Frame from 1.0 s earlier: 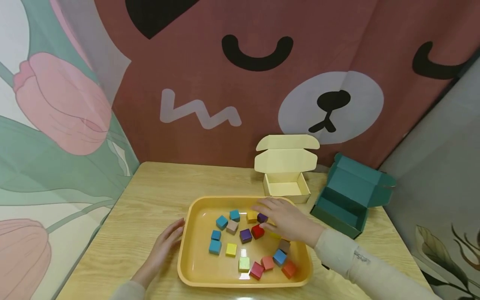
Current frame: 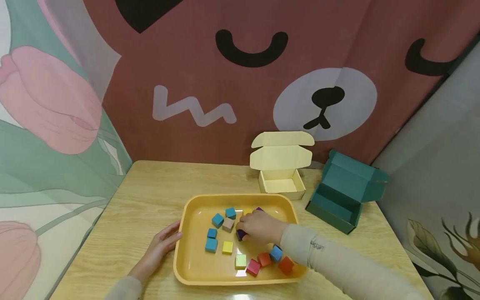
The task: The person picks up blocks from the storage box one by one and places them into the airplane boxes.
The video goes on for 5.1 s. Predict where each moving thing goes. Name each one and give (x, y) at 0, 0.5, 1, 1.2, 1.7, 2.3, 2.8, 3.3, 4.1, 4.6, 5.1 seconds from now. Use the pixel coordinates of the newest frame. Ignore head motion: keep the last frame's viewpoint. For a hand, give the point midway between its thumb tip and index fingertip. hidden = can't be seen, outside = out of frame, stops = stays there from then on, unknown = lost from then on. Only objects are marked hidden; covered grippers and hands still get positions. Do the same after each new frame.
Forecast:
purple block: (241, 235) (241, 235) (241, 235) (244, 231) (256, 224) (275, 213) (296, 204) (312, 197) (324, 191) (322, 190) (321, 189)
right hand: (243, 236) (242, 237) (242, 234) (246, 232) (258, 224) (277, 215) (298, 207) (312, 199) (325, 192) stops

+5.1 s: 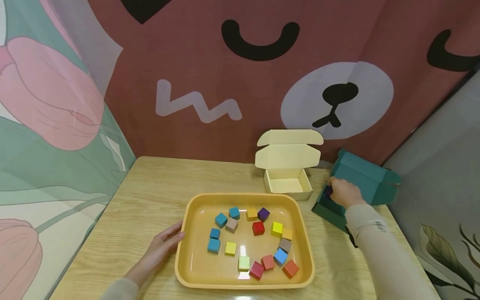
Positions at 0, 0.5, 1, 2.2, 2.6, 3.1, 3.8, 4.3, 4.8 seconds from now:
right hand: (332, 190) (332, 195) (330, 199) (332, 205) (321, 211) (301, 221) (274, 250) (266, 265) (266, 265)

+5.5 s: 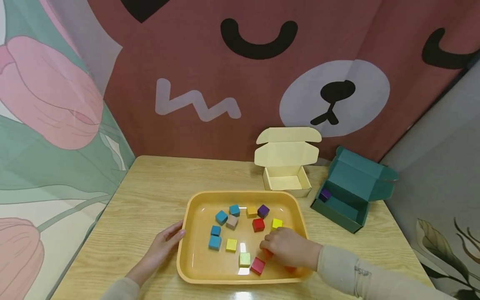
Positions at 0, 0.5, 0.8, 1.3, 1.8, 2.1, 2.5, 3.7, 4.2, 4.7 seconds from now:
orange block: (268, 253) (276, 244) (285, 240) (307, 227) (328, 214) (335, 208) (341, 199) (335, 199) (332, 199) hidden
right hand: (268, 254) (278, 245) (288, 245) (308, 230) (329, 219) (335, 212) (342, 202) (341, 199) (339, 199) (336, 199)

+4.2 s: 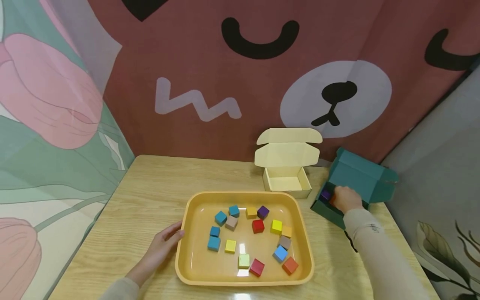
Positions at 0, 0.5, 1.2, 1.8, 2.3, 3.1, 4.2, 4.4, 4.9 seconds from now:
right hand: (339, 201) (336, 201) (335, 197) (330, 200) (321, 201) (301, 207) (266, 222) (263, 225) (260, 229)

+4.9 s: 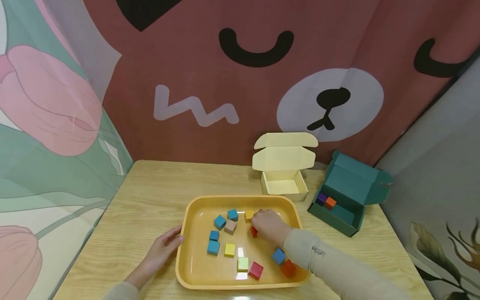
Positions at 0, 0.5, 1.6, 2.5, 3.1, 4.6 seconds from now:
red block: (254, 231) (254, 232) (259, 225) (299, 198) (328, 197) (337, 203)
right hand: (259, 231) (258, 228) (260, 227) (300, 198) (329, 199) (343, 208)

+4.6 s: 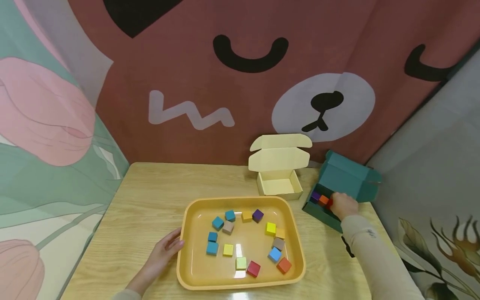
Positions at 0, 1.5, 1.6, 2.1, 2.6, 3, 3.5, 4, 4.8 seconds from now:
right hand: (336, 206) (337, 204) (336, 204) (322, 202) (304, 204) (287, 212) (269, 229) (260, 245) (252, 263)

